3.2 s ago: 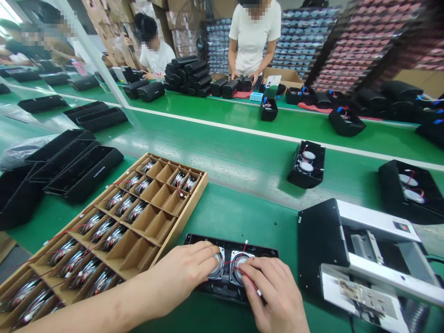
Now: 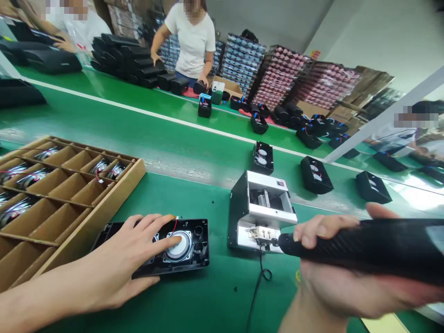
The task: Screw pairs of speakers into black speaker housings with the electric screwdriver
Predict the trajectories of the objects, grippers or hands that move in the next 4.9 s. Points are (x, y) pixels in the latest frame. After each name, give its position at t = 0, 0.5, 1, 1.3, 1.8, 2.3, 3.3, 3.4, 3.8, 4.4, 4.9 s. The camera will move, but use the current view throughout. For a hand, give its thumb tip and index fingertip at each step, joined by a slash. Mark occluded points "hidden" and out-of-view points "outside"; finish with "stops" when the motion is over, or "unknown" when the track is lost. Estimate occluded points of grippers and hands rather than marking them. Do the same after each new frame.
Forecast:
black electric screwdriver: hidden (380, 231) (376, 231) (377, 231) (363, 241) (276, 211) (238, 207) (237, 208) (228, 218) (388, 272) (362, 227)
left hand: (149, 265)/(181, 239) (154, 284)/(192, 259) (152, 285)/(193, 259) (151, 287)/(193, 259) (146, 290)/(191, 261) (146, 296)/(190, 261) (150, 292)/(191, 260) (150, 292)/(191, 261) (151, 292)/(192, 260) (143, 301)/(188, 277) (139, 309)/(186, 281)

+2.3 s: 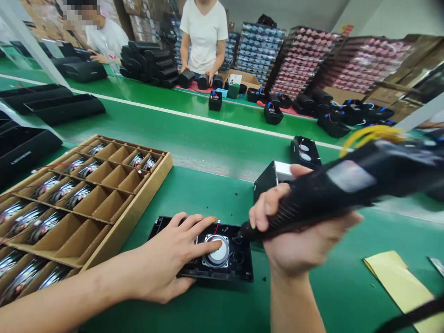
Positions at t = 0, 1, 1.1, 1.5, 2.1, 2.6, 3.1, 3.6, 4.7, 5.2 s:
black electric screwdriver: (330, 192) (275, 194) (275, 194) (266, 203) outside outside (443, 218) outside (274, 226) (261, 222)
black housing with speaker pair: (200, 249) (200, 249) (200, 249) (200, 249) (200, 249) (200, 249) (200, 249) (200, 249) (199, 273) (197, 275)
left hand: (183, 274)/(220, 247) (186, 271)/(222, 247) (186, 271)/(222, 247) (187, 271)/(222, 247) (182, 278)/(221, 261) (179, 285)/(220, 264) (180, 285)/(218, 266) (181, 284)/(219, 265) (193, 303)/(223, 272) (192, 300)/(222, 271)
right hand: (391, 215)/(295, 171) (294, 203)/(258, 176) (293, 205)/(256, 179) (294, 223)/(245, 194) unknown

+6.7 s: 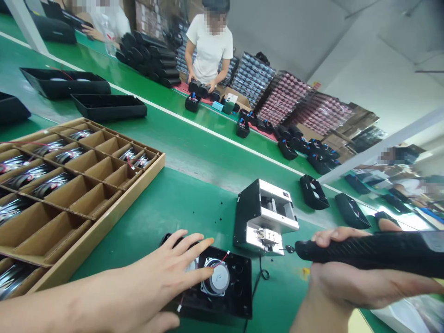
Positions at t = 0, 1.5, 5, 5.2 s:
black electric screwdriver: (378, 252) (321, 256) hidden (433, 280)
empty black speaker housing: hidden hidden (186, 144) (187, 168)
left hand: (169, 312)/(215, 272) (174, 281)/(191, 261) (189, 157)/(184, 149) (184, 181)/(184, 178)
right hand: outside/(368, 215) (415, 298)/(336, 215) unknown

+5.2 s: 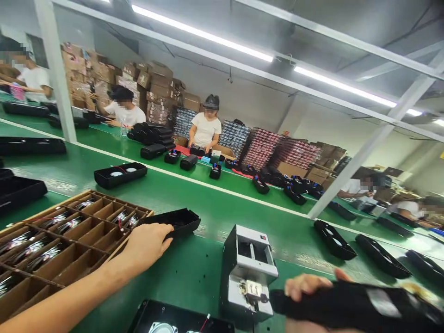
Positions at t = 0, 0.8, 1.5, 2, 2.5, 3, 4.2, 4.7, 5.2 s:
black electric screwdriver: (354, 307) (302, 277) (302, 274) (296, 276) (242, 269) (186, 261) (172, 267) (221, 269) (322, 303)
black housing with speaker pair: (182, 321) (182, 321) (182, 321) (182, 321) (182, 321) outside outside outside outside
empty black speaker housing: (171, 224) (156, 242) (153, 246) stops
left hand: (167, 237)/(168, 234) (154, 270)/(155, 266) (142, 305)/(157, 298) outside outside outside outside outside outside
right hand: outside/(319, 267) (331, 300)/(290, 255) (330, 295)/(289, 250) (326, 299)/(284, 254) unknown

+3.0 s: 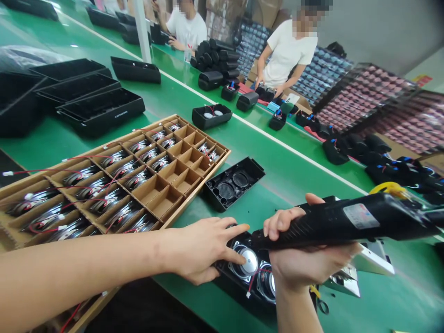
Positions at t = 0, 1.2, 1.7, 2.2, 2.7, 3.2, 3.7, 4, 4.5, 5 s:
black electric screwdriver: (333, 225) (305, 222) (412, 264) outside outside outside outside outside outside outside
black housing with speaker pair: (254, 273) (252, 274) (258, 274) (269, 279) (269, 279) (269, 279) (269, 279) (269, 279) (270, 280) (271, 281)
left hand: (216, 272)/(247, 264) (217, 273)/(246, 263) (212, 276)/(244, 266) (244, 320)/(287, 292) (248, 296)/(285, 289) (251, 296)/(282, 288) (254, 299)/(283, 289) (252, 301)/(282, 287) (251, 298)/(278, 285) (252, 297)/(278, 284)
right hand: (374, 242)/(308, 198) (341, 245)/(278, 206) outside/(366, 224) unknown

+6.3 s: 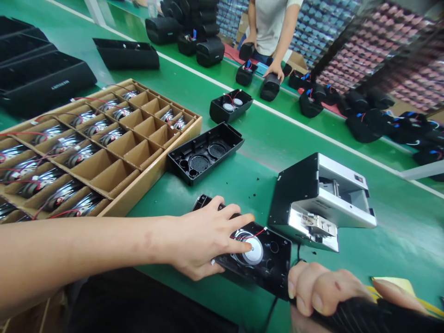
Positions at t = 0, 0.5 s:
black electric screwdriver: (371, 317) (362, 323)
right hand: (426, 315)/(329, 324) (362, 297)/(311, 322)

